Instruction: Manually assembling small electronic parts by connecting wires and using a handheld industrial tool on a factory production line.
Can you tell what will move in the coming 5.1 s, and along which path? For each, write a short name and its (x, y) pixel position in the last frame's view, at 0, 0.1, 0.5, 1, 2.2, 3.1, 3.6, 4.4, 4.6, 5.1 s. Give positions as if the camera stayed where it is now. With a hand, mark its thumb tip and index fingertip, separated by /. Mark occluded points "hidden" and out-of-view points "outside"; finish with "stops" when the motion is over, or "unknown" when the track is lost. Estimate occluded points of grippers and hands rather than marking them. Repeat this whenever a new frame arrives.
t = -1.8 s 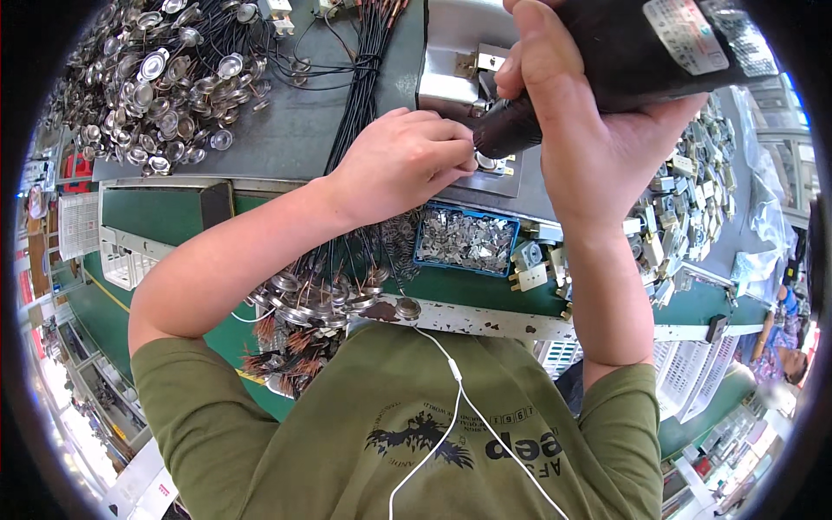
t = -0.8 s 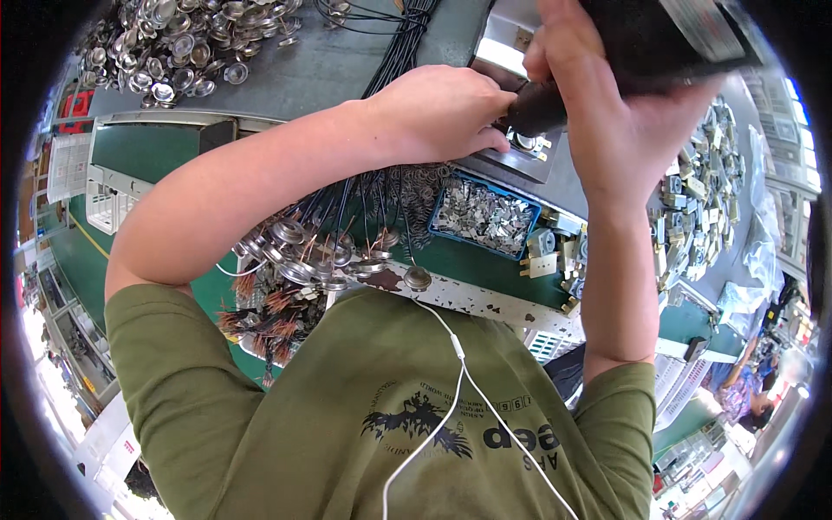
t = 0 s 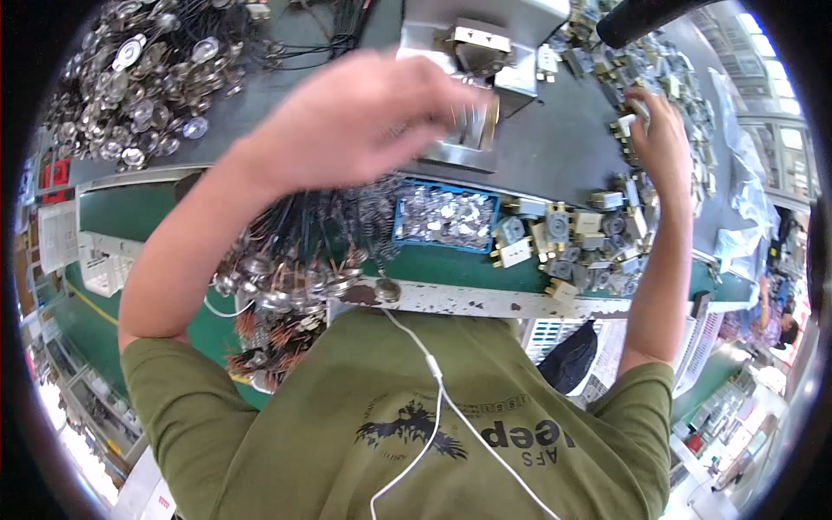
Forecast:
thermostat body with brass terminals: (633, 120) (630, 125) (578, 140) (496, 147) hidden hidden hidden (476, 135) stops
black wire with round metal disc: (387, 290) (387, 290) (387, 290) (387, 290) (387, 290) (387, 290) (387, 290) (435, 231) (448, 215) (481, 175)
left hand: (422, 119)/(444, 95) (348, 28)/outside (351, 77)/(353, 55) (365, 98)/(364, 92) (398, 109)/(406, 90) (379, 96)/(382, 75) (375, 104)/(389, 78) (331, 238)/(337, 229) (315, 235)/(317, 232) (364, 156)/(372, 138)
right hand: (649, 120)/(637, 88) (645, 144)/(629, 111) (577, 154)/(597, 115) (507, 172)/(528, 153) (427, 112)/(426, 96) (420, 99)/(424, 91) (414, 93)/(412, 97) (404, 212)/(396, 189) (368, 231)/(374, 228) (478, 199)/(453, 163)

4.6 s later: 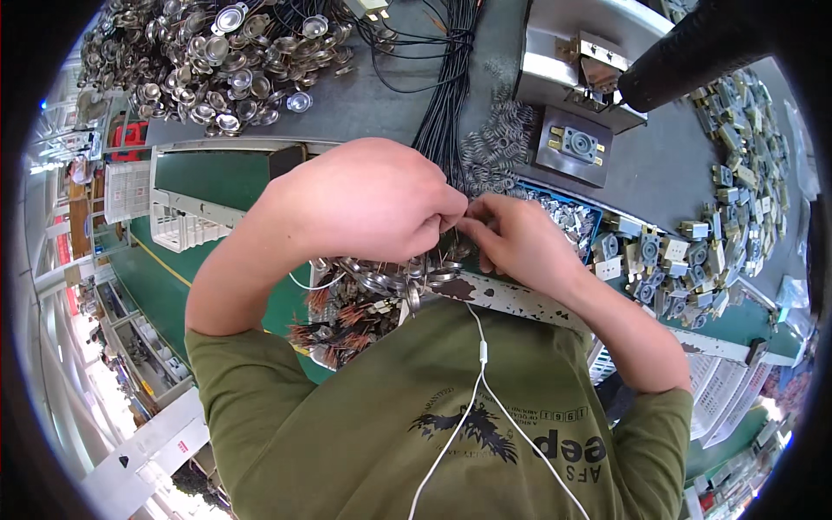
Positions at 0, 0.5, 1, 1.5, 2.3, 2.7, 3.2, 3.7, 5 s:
black electric screwdriver: (698, 55) (698, 55) (698, 55) (698, 55) (698, 55) (698, 55) (698, 55) (698, 55) (737, 101)
black wire with round metal disc: (553, 225) (586, 188) (583, 207) (581, 196) (625, 194) (626, 152) (588, 172) (573, 182) (575, 147)
left hand: (420, 224)/(421, 221) (477, 153)/(484, 137) (562, 141)/(579, 132) (571, 152)/(576, 140) (561, 173)/(560, 161) (566, 164)/(564, 153) (542, 158)/(539, 150) (552, 190)/(531, 163) (556, 152)/(575, 133)
right hand: (467, 226)/(472, 224) (581, 211)/(559, 172) (580, 227)/(574, 191) (591, 234)/(592, 195) (616, 205)/(607, 167) (636, 162)/(619, 126) (594, 170)/(574, 146) (579, 196)/(568, 159) unknown

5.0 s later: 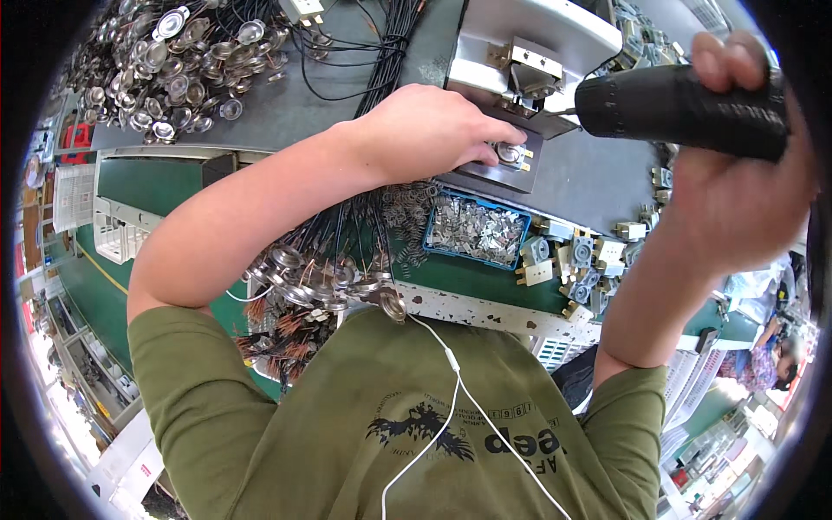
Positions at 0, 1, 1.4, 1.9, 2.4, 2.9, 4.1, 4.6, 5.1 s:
black electric screwdriver: (686, 108) (686, 55) (681, 122) (673, 134) (671, 133) (659, 134) (670, 41) (682, 120) (668, 125)

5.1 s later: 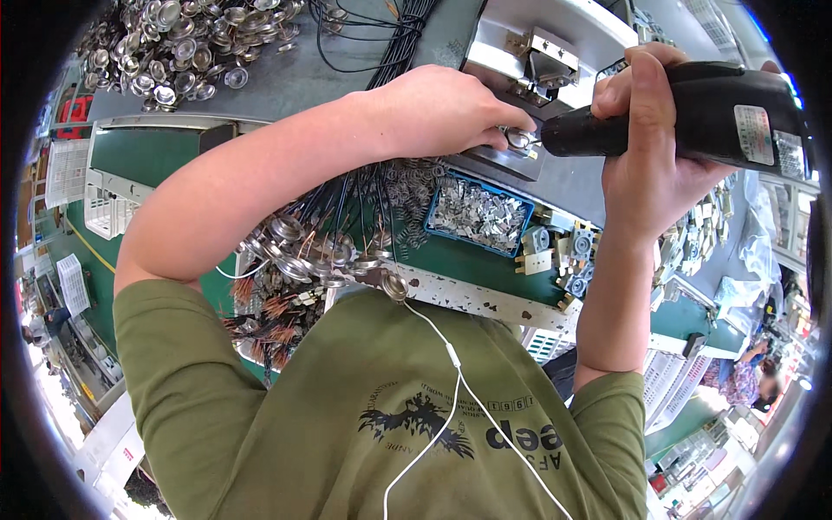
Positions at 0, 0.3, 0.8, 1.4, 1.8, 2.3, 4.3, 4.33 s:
black electric screwdriver: (679, 120) (667, 113) (680, 135) (712, 97) (711, 89) (691, 45) (635, 50) (633, 47)
left hand: (499, 148)/(519, 130) (499, 144)/(521, 128) (501, 206)/(508, 204) (480, 229)/(490, 226) (487, 226)/(501, 220) (499, 195)/(506, 192) (493, 148)/(485, 121) (493, 149)/(485, 121)
right hand: (640, 59)/(646, 49) (623, 53)/(630, 45) (703, 63)/(698, 44) (725, 32)/(729, 26) (704, 20)/(713, 17) outside (524, 8)/outside (523, 8)/outside

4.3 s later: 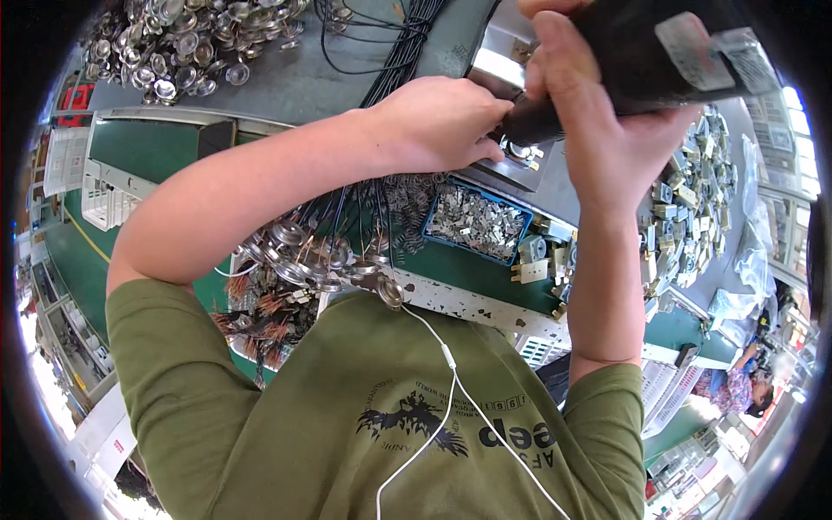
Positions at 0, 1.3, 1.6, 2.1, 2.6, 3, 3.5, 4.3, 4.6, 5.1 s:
black electric screwdriver: (637, 65) (687, 75) stops
thermostat body with brass terminals: (521, 151) outside outside outside hidden hidden hidden hidden hidden hidden
thermostat body with brass terminals: hidden (607, 127) (613, 134) (622, 182) (517, 143) (511, 144) (534, 151) (516, 148) stops
black wire with round metal disc: hidden hidden hidden hidden hidden hidden hidden (374, 248) (398, 253) (433, 261)
small coil spring: hidden hidden hidden hidden (401, 59) hidden hidden hidden hidden (353, 183)
left hand: (492, 159)/(484, 131) (442, 12)/(457, 1) (440, 48)/(450, 35) outside (397, 74)/(395, 62) (405, 101)/(399, 88) (382, 226)/(378, 215) (348, 204)/(338, 193) (339, 194)/(337, 182) (335, 196)/(332, 182)
right hand: (530, 23)/(556, 1) (599, 130)/(599, 96) (595, 129)/(610, 114) (641, 195)/(623, 156) (514, 164)/(517, 126) (526, 169)/(518, 142) (539, 174)/(536, 143) (440, 219)/(437, 203) (378, 224)/(392, 218) (411, 226)/(423, 232)

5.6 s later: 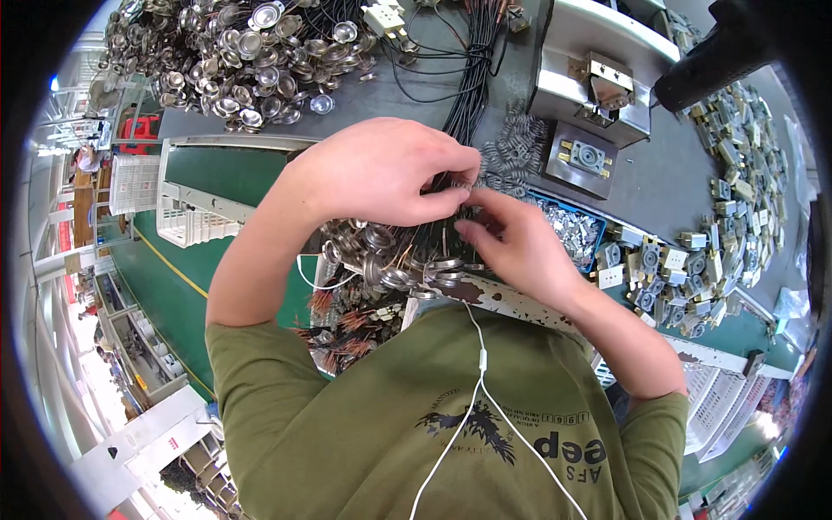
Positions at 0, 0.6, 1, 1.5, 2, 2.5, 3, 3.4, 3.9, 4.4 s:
black wire with round metal disc: (531, 252) (546, 232) (598, 182) (575, 207) (594, 169) (617, 229) (611, 233) (629, 194) (631, 175) (647, 158)
small coil spring: (465, 190) (485, 170) (498, 158) (520, 136) (542, 113) (589, 155) hidden hidden hidden hidden
left hand: (450, 197)/(449, 182) (492, 188)/(492, 170) (489, 165)/(486, 149) (544, 213)/(556, 203) (533, 115)/(535, 101) (582, 160)/(583, 146) (576, 162)/(577, 153) (561, 183)/(570, 171) (568, 162)/(570, 152) (567, 168)/(578, 161)
right hand: (465, 235)/(457, 211) (538, 191)/(520, 156) (593, 193)/(587, 171) (563, 214)/(569, 196) (603, 192)/(598, 173) (582, 231)/(596, 186) (587, 245)/(606, 199) (612, 206)/(617, 168) (638, 181)/(632, 152) (639, 159)/(624, 121)

